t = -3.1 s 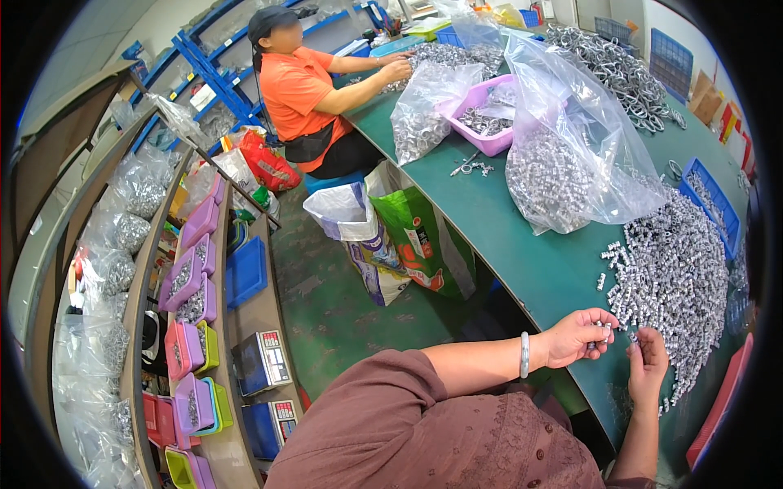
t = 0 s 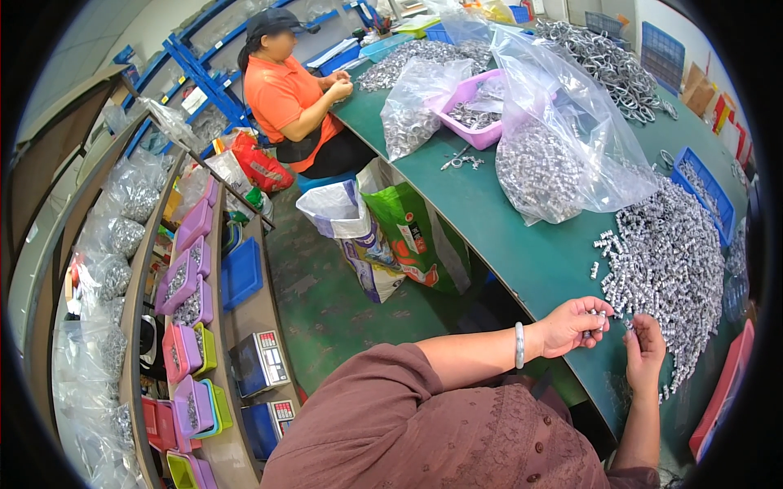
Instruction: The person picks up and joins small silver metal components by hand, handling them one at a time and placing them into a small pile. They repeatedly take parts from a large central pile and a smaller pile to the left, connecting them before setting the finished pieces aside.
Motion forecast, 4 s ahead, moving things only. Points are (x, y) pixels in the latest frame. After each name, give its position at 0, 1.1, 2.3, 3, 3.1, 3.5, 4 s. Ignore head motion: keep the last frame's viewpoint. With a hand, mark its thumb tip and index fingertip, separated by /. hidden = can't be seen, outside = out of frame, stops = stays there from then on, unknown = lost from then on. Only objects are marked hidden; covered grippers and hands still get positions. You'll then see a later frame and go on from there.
handful of small silver metal parts: (589, 331) (598, 333) (581, 320) (587, 325) (588, 325) (592, 322) (597, 313)
small silver metal part: hidden hidden hidden (657, 307) (642, 305) (617, 308) (618, 314)
left hand: (604, 320)/(610, 312) (611, 314)/(614, 314) (590, 301)/(594, 308) (605, 307)/(611, 300) (608, 307)/(614, 299) (611, 297)/(618, 295) (614, 321)/(624, 303)
right hand: (629, 336)/(636, 320) (618, 336)/(632, 315) (618, 327)/(623, 323) (663, 311)/(656, 312) (646, 309)/(638, 312) (622, 319)/(623, 312) (619, 321)/(617, 311)

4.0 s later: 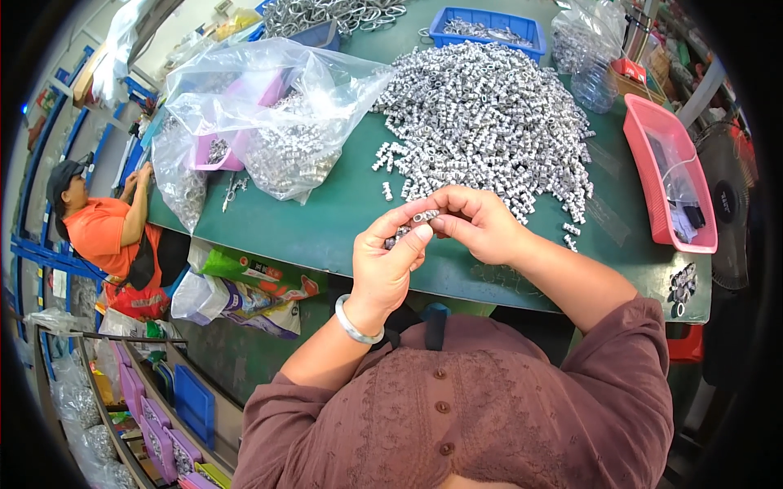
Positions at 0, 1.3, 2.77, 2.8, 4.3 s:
left hand: (421, 230)/(422, 204) (396, 215)/(405, 218) (416, 223)/(418, 214) (415, 222)/(417, 213) (390, 222)/(401, 215)
right hand: (434, 222)/(425, 215) (456, 194)/(455, 186) (441, 226)/(440, 221) (440, 227)/(439, 221) (436, 214)/(446, 208)

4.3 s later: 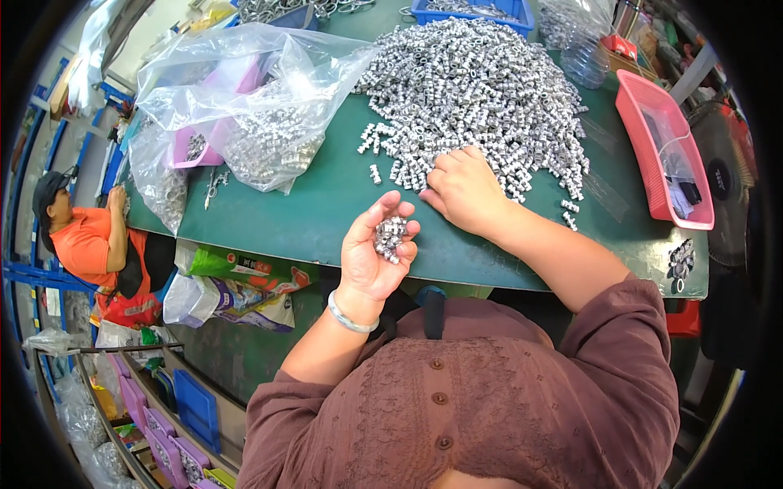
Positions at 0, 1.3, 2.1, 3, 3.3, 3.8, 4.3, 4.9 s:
handful of small silver metal parts: (390, 237) (396, 238) (397, 235) (406, 234) (402, 233) (401, 235) (393, 234) (402, 232)
small silver metal part: hidden hidden hidden hidden hidden hidden (417, 187) (409, 203)
left hand: (380, 207)/(391, 198) (387, 198)/(405, 193) (385, 202)/(402, 196) (396, 200)/(412, 193) (390, 198)/(408, 195) (391, 203)/(407, 202) (376, 197)/(397, 202) (391, 200)/(406, 192)
right hand: (428, 196)/(437, 189) (439, 186)/(433, 170) (439, 182)/(441, 175) (431, 207)/(423, 189) (437, 198)/(427, 172) (424, 196)/(432, 187) (432, 193)/(434, 185) (429, 210)/(431, 210)

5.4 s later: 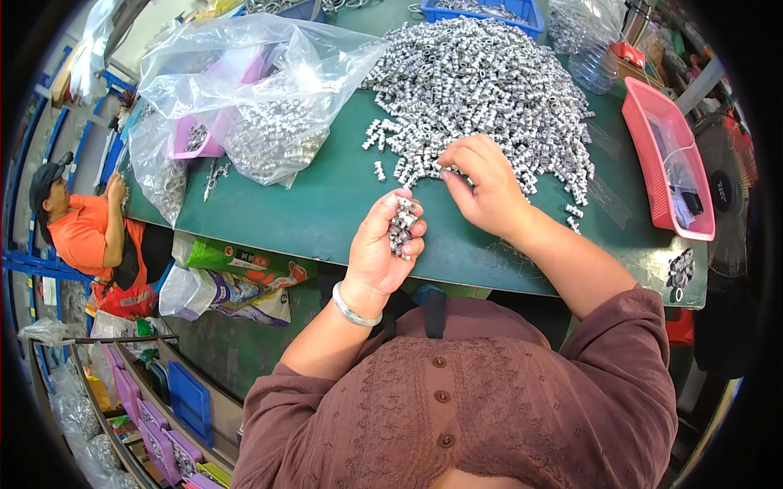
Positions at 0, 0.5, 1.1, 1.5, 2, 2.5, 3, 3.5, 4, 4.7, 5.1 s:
small silver metal part: hidden hidden hidden hidden (437, 181) (437, 187) (424, 194) (414, 201) hidden hidden hidden
right hand: (447, 182)/(447, 171) (439, 184)/(430, 169) (438, 187)/(426, 174) (437, 196)/(427, 180) (454, 186)/(454, 177) (450, 195)/(452, 189) (441, 198)/(445, 189) (444, 197)/(449, 181) (453, 190)/(456, 181) (447, 194)/(449, 186) (452, 183)/(450, 170)

